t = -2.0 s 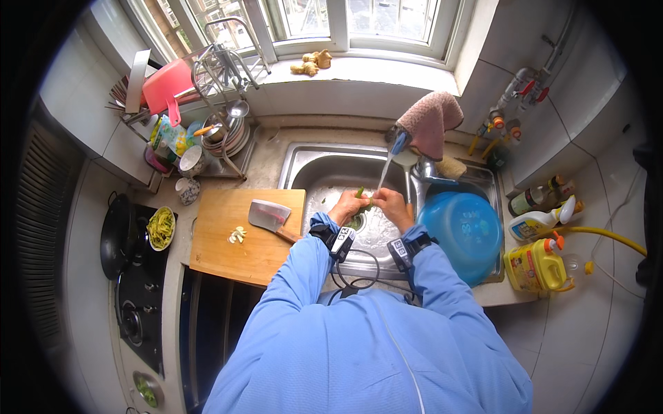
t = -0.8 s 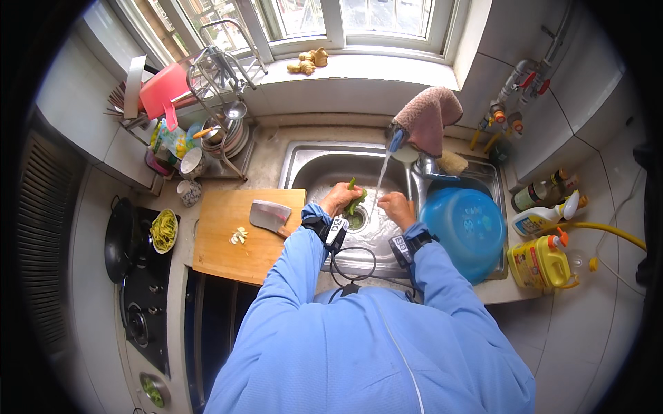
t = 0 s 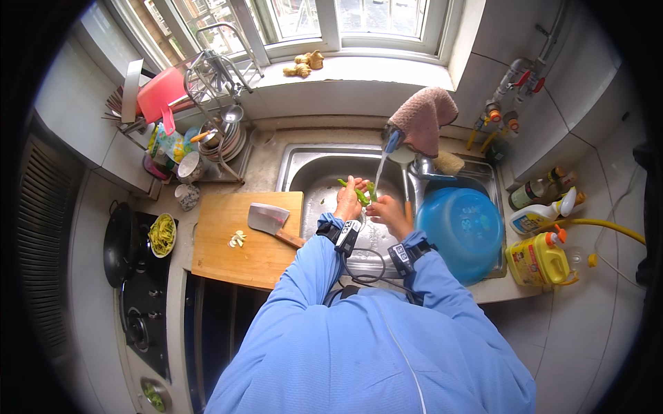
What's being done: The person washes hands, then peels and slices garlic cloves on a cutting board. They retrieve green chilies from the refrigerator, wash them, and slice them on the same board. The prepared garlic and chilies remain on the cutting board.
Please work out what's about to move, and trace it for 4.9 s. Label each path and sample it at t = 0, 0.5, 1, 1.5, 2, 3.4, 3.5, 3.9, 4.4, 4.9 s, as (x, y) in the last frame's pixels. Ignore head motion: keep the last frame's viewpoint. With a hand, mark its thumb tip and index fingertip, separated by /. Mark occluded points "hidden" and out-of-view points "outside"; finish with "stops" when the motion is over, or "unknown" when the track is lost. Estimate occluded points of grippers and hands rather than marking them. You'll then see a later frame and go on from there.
green chilies: (360, 193) (382, 189) (380, 190) (376, 192) (371, 195) (354, 192) (356, 182) (366, 203) (354, 193) (350, 205)
left hand: (349, 177)/(359, 179) (372, 174)/(378, 179) (366, 187)/(368, 190) (363, 195)/(367, 197) (370, 195)/(374, 207) (358, 197)/(356, 204) (361, 186)/(359, 193) (365, 206)/(361, 208) (356, 196)/(352, 198) (354, 210)/(349, 212)
right hand: (373, 203)/(370, 204) (390, 194)/(386, 193) (384, 192)/(382, 193) (373, 199)/(369, 199) (369, 199)/(373, 199) (432, 168)/(436, 167) (433, 169)/(436, 168) (387, 198)/(388, 194) (377, 188)/(372, 188) (378, 206)/(374, 207)

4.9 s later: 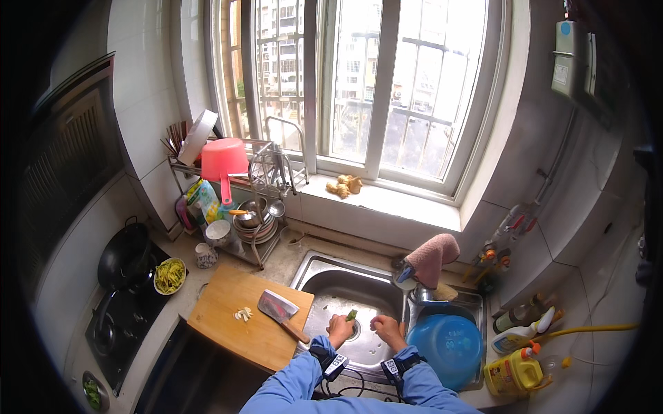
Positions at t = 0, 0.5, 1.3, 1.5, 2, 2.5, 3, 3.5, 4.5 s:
green chilies: (351, 316) (359, 312) (279, 308) (256, 304) (211, 307) (231, 306) (250, 303) stops
cleaver with wooden handle: (279, 307) (279, 307) (279, 307) (282, 308) (269, 297) (233, 315) (247, 310) stops
left hand: (354, 320)/(348, 321) (360, 317)/(355, 318) (281, 308)/(285, 309) (259, 303)/(262, 304) (213, 304)/(214, 305) (233, 305)/(231, 306) (251, 307)/(247, 305) (236, 299)/(233, 297) (247, 303)/(247, 307)
right hand: (376, 321)/(372, 322) (371, 331)/(368, 331) (295, 327)/(299, 319) (293, 326)/(294, 321) (283, 316)/(286, 314) (251, 329)/(254, 332) (260, 330)/(262, 331) (259, 329)/(261, 329) (256, 329)/(259, 326)

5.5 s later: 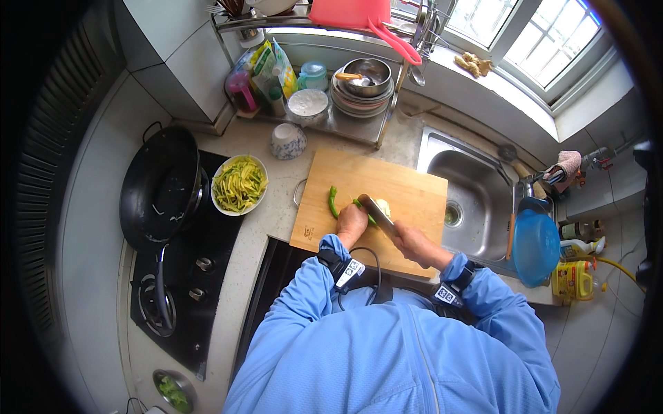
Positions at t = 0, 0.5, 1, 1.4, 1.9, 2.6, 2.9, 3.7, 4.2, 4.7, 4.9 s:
green chilies: (359, 208) (354, 206) (362, 212) (362, 211) (357, 206) (352, 202) (354, 201) (342, 198) (340, 201) (339, 200) (339, 207)
cleaver with wooden handle: (377, 215) (372, 209) (380, 209) (372, 209) (373, 210) (371, 211) (384, 202) (359, 209) (356, 212) (353, 211) (363, 202)
left hand: (362, 206)/(359, 214) (364, 210)/(363, 217) (357, 208)/(356, 215) (360, 209)/(357, 215) (364, 213)/(363, 216) (365, 213)/(364, 218) (365, 209)/(365, 212) (338, 205)/(336, 207) (340, 210)/(337, 212) (339, 208)/(336, 211) (337, 206)/(332, 209)
right hand: (395, 238)/(398, 237) (389, 230)/(390, 229) (394, 232)/(394, 231) (387, 234)/(387, 234) (391, 234)/(391, 234) (385, 233)/(383, 231) (396, 228)/(393, 223) (372, 231)/(373, 231) (369, 235)/(367, 233) (365, 231)/(365, 231) (374, 227)/(372, 227)

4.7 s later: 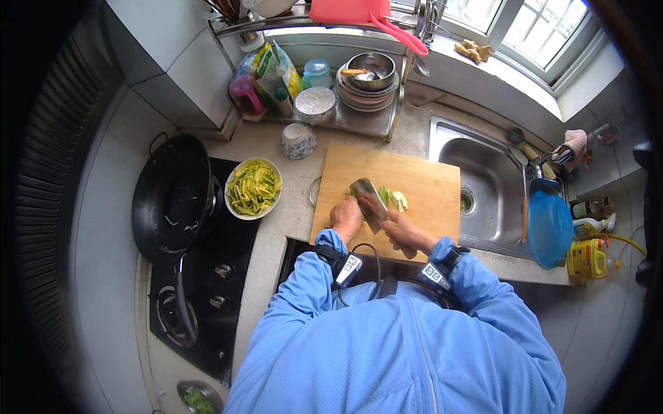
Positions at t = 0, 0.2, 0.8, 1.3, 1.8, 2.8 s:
green chilies: (354, 196) (355, 203) (356, 201) (355, 208) (369, 201) (377, 189)
cleaver with wooden handle: (370, 205) (380, 196) (372, 210) (368, 211) (366, 210) (417, 218)
left hand: (355, 204)/(352, 207) (352, 202)/(347, 205) (353, 200)/(350, 206) (352, 206)/(350, 213) (353, 211)/(352, 215) (386, 195)/(370, 194)
right hand: (384, 224)/(384, 224) (393, 220)/(391, 219) (389, 231)/(389, 231) (388, 230)/(386, 232) (385, 229)/(383, 230) (436, 236)/(437, 238)

